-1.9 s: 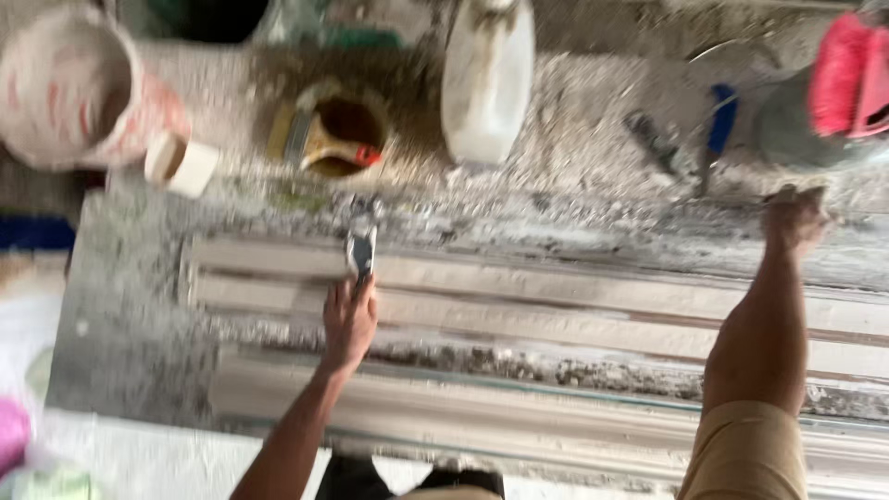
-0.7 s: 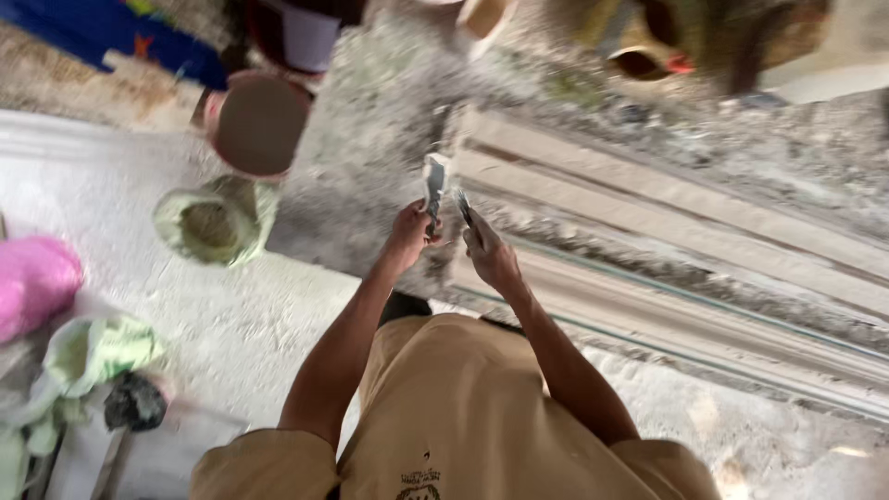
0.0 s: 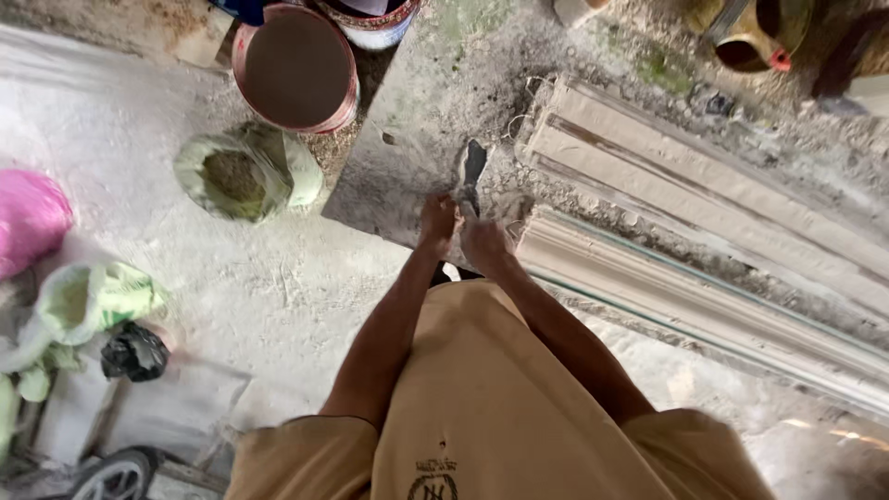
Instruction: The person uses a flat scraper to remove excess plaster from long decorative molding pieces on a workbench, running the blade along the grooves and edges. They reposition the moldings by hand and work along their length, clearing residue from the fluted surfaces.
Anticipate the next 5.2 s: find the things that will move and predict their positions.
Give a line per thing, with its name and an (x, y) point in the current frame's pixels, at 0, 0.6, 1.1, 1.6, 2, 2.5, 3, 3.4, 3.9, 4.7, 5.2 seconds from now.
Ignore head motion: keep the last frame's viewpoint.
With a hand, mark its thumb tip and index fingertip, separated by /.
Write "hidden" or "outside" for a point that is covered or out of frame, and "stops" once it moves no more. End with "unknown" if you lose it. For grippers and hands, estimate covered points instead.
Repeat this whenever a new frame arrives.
flat dark metal scraper plate: (472, 169) (474, 167) (482, 174) (470, 184) (474, 175) (463, 179) (405, 171) (446, 193) (458, 198) (456, 189) (463, 182)
putty knife with wooden handle: (469, 203) (484, 177) (484, 214) (486, 185) (465, 207) (480, 187) (459, 230) (474, 152) (476, 195) (471, 180) (462, 216)
left hand: (461, 187)/(460, 191) (463, 187)/(467, 198) (468, 196)/(470, 206) (456, 197)/(464, 206) (459, 189)/(457, 191) (452, 208)/(449, 183) (418, 196)/(413, 200) (436, 211)/(432, 213) (452, 225)/(440, 223) (456, 217)/(445, 226) (459, 213)/(449, 220)
right hand: (461, 184)/(467, 171) (474, 185)/(483, 180) (485, 206)/(493, 201) (476, 187)/(483, 178) (457, 192)/(465, 182) (476, 192)/(483, 171) (455, 243)/(464, 218) (471, 153)/(475, 131) (468, 214)/(472, 192) (461, 203)/(466, 174) (459, 195)/(466, 176)

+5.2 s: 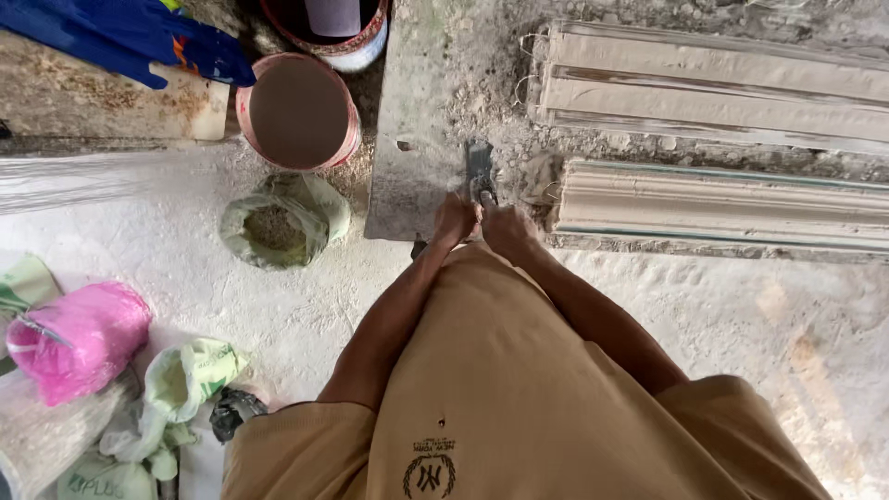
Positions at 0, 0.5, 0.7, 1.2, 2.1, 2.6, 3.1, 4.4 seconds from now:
flat dark metal scraper plate: (476, 162) (470, 161) (471, 156) (466, 157) (460, 181) (458, 167) (462, 173) (465, 166)
putty knife with wooden handle: (486, 196) (487, 148) (483, 191) (477, 143) (503, 169) (472, 205) (475, 160) (489, 196)
left hand: (482, 194)/(474, 203) (479, 190)/(470, 199) (477, 193)/(467, 202) (477, 192)/(456, 181) (443, 175)/(451, 144) (462, 191)/(464, 196) (471, 189)/(474, 202) (473, 187)/(476, 204)
right hand: (477, 176)/(478, 156) (480, 168)/(481, 147) (475, 164)/(478, 135) (472, 156)/(475, 144) (492, 175)/(489, 150) (473, 193)/(471, 170) (477, 190)/(479, 165) (477, 180)/(479, 155)

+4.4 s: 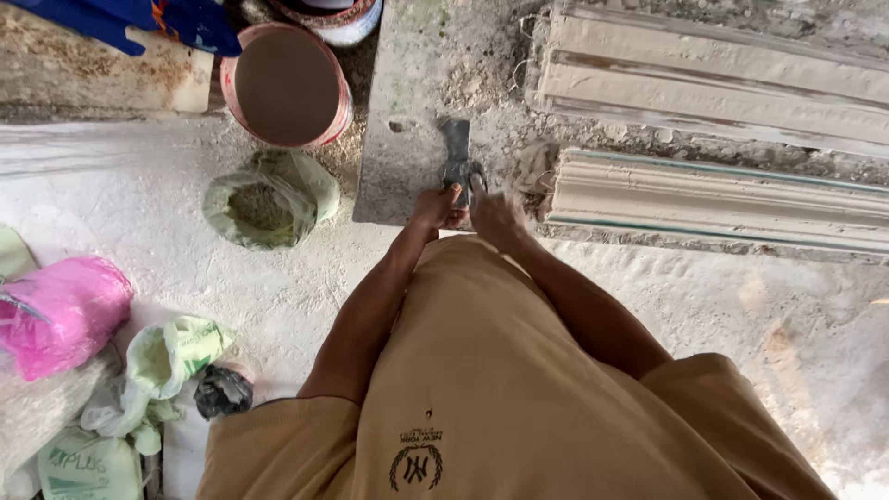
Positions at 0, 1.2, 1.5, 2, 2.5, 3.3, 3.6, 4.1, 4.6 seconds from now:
flat dark metal scraper plate: (456, 153) (448, 145) (443, 150) (443, 158) (457, 168) (448, 159) (446, 162) (424, 161) (424, 159)
putty knife with wooden handle: (479, 185) (479, 125) (472, 141) (463, 150) (477, 139) (477, 187) (470, 161) (463, 176) (451, 166)
left hand: (463, 175)/(466, 192) (436, 178)/(429, 176) (434, 176)/(428, 178) (438, 178)/(433, 178) (439, 184)/(432, 179) (467, 171)/(468, 175) (455, 174)/(455, 179) (395, 162)/(423, 182) (405, 188)/(411, 190)
right hand: (467, 168)/(470, 142) (482, 140)/(486, 140) (478, 158)/(480, 159) (469, 167)/(470, 165) (474, 167)/(474, 144) (484, 190)/(477, 164) (481, 162)/(481, 147) (457, 180)/(443, 165) (441, 166)/(442, 150)

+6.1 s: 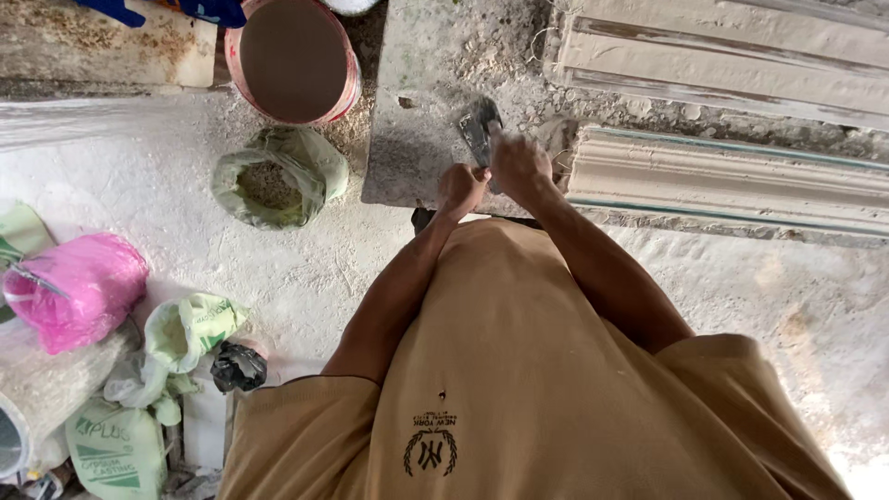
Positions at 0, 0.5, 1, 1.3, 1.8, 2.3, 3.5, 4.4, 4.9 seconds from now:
flat dark metal scraper plate: (475, 142) (478, 137) (467, 129) (471, 132) (476, 133) (480, 139) (474, 137) (484, 169) (711, 102)
putty knife with wooden handle: (493, 128) (500, 160) (478, 136) (484, 128) (497, 171) (517, 118) (546, 115) (529, 155) (753, 136)
left hand: (494, 166)/(486, 174) (494, 164)/(477, 179) (486, 163)/(474, 172) (486, 164)/(478, 171) (488, 165)/(479, 174) (506, 175)/(472, 148) (455, 163)/(453, 154) (451, 155)/(458, 160) (531, 104)/(526, 108)
right hand: (498, 161)/(498, 135) (503, 172)/(502, 150) (485, 174)/(488, 158) (491, 177)/(496, 143) (495, 176)/(491, 145) (516, 140)/(522, 124) (542, 137)/(538, 140) (526, 184)/(541, 190) (712, 146)/(714, 149)

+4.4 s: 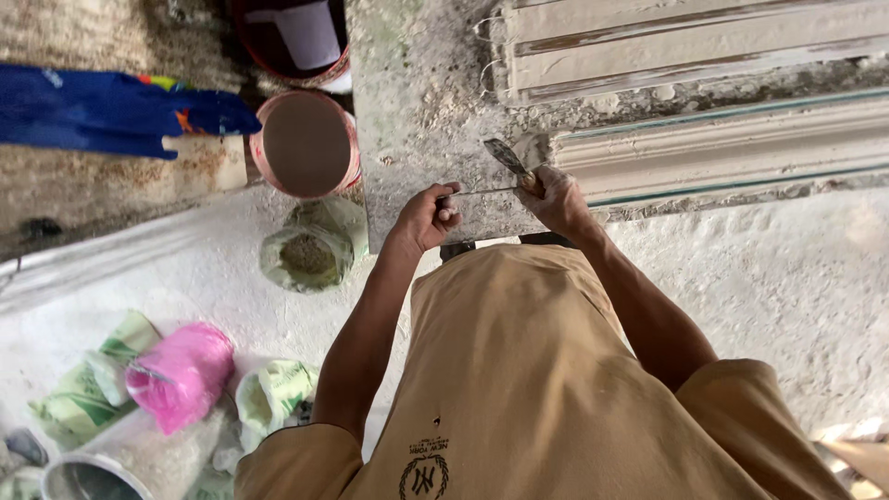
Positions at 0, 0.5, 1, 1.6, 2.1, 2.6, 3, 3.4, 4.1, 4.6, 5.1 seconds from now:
flat dark metal scraper plate: (483, 190) (695, 65) outside outside hidden hidden hidden hidden hidden hidden hidden
putty knife with wooden handle: (517, 167) (746, 86) outside (760, 59) (562, 168) (474, 211) (472, 186) (466, 175) (476, 173) (472, 210) (476, 189)
small putty knife with white plaster-coated handle: hidden hidden outside outside (432, 183) (457, 193) (462, 192) (458, 191) (459, 196) (458, 201) (461, 206)
left hand: (447, 185)/(454, 188) (504, 120)/(503, 125) (682, 6)/outside outside (454, 203)/(436, 193) (468, 227)/(454, 210) (475, 223)/(458, 204) (476, 223)/(457, 201) (474, 218)/(457, 202) (465, 214)/(482, 234) (469, 212)/(486, 228)
right hand: (521, 194)/(537, 196) (704, 108)/(707, 111) outside (745, 75)/(733, 77) (559, 188)/(562, 155) (471, 213)/(471, 183) (462, 185)/(462, 160) (459, 194)/(459, 180) (468, 179)/(468, 158) (472, 222)/(469, 198) (471, 197)/(467, 172)

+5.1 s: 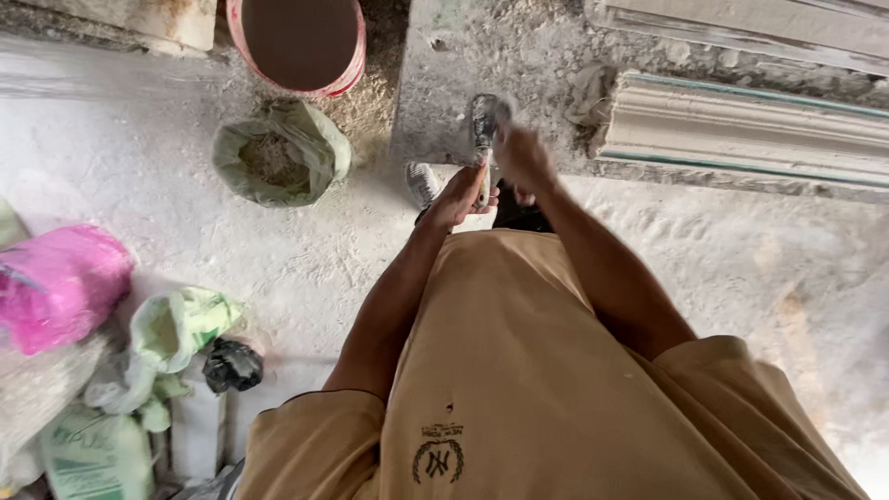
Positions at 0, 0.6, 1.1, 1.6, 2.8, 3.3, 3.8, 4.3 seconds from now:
putty knife with wooden handle: (504, 128) (488, 126) (487, 160) (507, 109) (491, 126) (487, 139) (471, 169) (489, 163)
small putty knife with white plaster-coated handle: (482, 143) (483, 137) (482, 132) (468, 146) (459, 156) stops
left hand: (489, 151)/(499, 174) (495, 158)/(501, 176) (490, 154)/(497, 168) (459, 164)/(452, 166) (451, 178)/(438, 173) (449, 167)/(444, 175) (432, 168)/(439, 181) (437, 173)/(443, 185)
right hand: (498, 134)/(497, 107) (479, 146)/(477, 117) (478, 128)/(479, 102) (509, 131)/(507, 112) (494, 141)/(497, 145) (492, 161)/(494, 150) (490, 169)/(468, 148) (484, 177)/(478, 154)

